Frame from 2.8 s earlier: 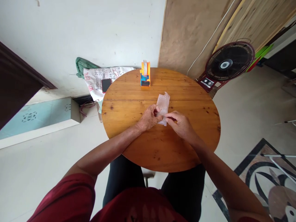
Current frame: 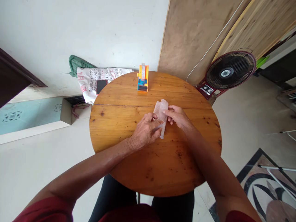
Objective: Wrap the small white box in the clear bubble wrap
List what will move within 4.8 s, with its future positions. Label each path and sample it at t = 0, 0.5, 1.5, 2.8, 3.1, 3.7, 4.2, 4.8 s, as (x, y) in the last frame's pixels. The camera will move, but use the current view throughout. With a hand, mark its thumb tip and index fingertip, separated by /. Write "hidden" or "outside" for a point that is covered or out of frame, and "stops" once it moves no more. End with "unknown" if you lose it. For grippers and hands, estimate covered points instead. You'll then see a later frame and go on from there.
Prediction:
small white box in clear bubble wrap: (160, 117) (160, 116) (161, 114) (161, 119) (160, 122) (159, 127) (161, 130) (158, 135)
left hand: (160, 129)/(163, 123) (160, 129)/(163, 124) (160, 129)/(163, 124) (158, 128)/(153, 120) (158, 127)/(150, 117) (156, 127)/(155, 120) (158, 127)/(157, 124) (153, 133)/(157, 125)
right hand: (162, 111)/(165, 110) (159, 110)/(161, 111) (161, 108)/(161, 105) (162, 113)/(162, 110) (161, 120)/(164, 119) (161, 131)/(161, 130) (164, 134)/(162, 131) (163, 140)/(157, 134)

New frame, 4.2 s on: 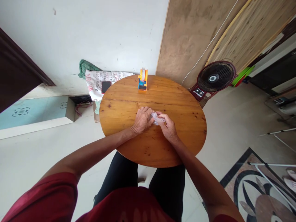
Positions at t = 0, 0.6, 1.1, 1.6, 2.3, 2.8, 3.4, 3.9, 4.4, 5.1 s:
small white box in clear bubble wrap: (157, 118) (154, 122) (153, 121) (154, 124) (154, 123) (156, 111) (157, 111) (155, 111) stops
left hand: (154, 117)/(153, 115) (150, 121)/(153, 116) (146, 124)/(151, 117) (150, 123)/(159, 118) (149, 122)/(159, 117) (158, 110)/(157, 111) (159, 103)/(160, 106) (157, 107)/(158, 107) stops
right hand: (159, 120)/(157, 118) (158, 125)/(154, 120) (158, 130)/(154, 121) (159, 130)/(154, 122) (159, 129)/(155, 120) (157, 114)/(157, 108) (160, 109)/(161, 102) (159, 112)/(158, 106) (159, 112)/(155, 107) (158, 112)/(155, 110)

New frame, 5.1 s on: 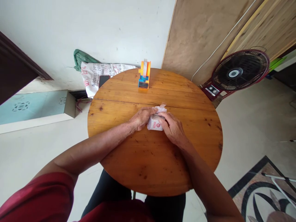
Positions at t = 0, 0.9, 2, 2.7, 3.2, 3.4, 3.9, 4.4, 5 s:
left hand: (159, 110)/(160, 113) (167, 121)/(167, 114) (167, 121)/(166, 116) (165, 120)/(165, 110) (166, 118)/(168, 112) (167, 118)/(167, 112) (166, 117)/(167, 110) (165, 118)/(168, 110) (165, 119)/(168, 112)
right hand: (161, 119)/(157, 115) (166, 117)/(166, 110) (166, 117)/(164, 113) (167, 116)/(164, 113) (168, 115)/(165, 111) (169, 115)/(166, 111) (169, 116)/(167, 109) (169, 117)/(167, 108) (169, 117)/(169, 106)

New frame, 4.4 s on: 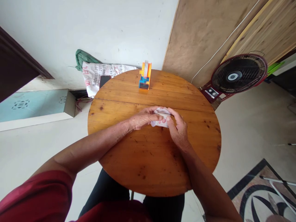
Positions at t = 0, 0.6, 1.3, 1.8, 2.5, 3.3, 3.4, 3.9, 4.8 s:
left hand: (165, 119)/(167, 111) (165, 120)/(168, 113) (165, 122)/(169, 114) (167, 126)/(169, 119) (167, 126)/(168, 115) (166, 120)/(167, 113) (166, 119)/(167, 112) (165, 113)/(166, 110) (163, 114)/(167, 109)
right hand: (168, 118)/(167, 109) (168, 118)/(169, 107) (171, 118)/(172, 108) (173, 118)/(172, 114) (170, 119)/(167, 119) (169, 120)/(165, 119) (169, 120)/(164, 119) (166, 122)/(163, 114) (162, 125)/(170, 107)

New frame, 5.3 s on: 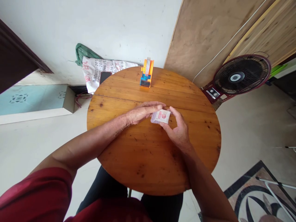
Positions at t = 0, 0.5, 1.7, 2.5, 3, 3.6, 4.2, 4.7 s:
left hand: (163, 106)/(167, 107) (162, 107)/(161, 104) (155, 117)/(166, 117) (152, 113)/(163, 109) (158, 114)/(163, 112) (161, 116)/(165, 112) (162, 118)/(165, 116) (162, 117)/(164, 116)
right hand: (161, 122)/(169, 107) (160, 124)/(162, 111) (159, 123)/(163, 110) (159, 124)/(163, 109) (165, 119)/(164, 114) (166, 116)/(163, 118) stops

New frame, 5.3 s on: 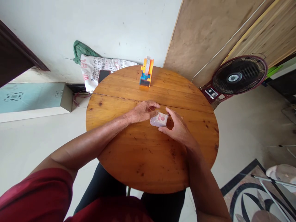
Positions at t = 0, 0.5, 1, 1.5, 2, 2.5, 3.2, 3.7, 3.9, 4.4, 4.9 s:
right hand: (160, 128)/(164, 108) (159, 126)/(162, 111) (159, 127)/(163, 108) (160, 125)/(163, 109) (159, 127)/(162, 108) (164, 129)/(166, 108) (160, 126)/(162, 109) (158, 125)/(161, 109) (158, 126)/(160, 109) (165, 120)/(164, 114) (163, 119)/(162, 114)

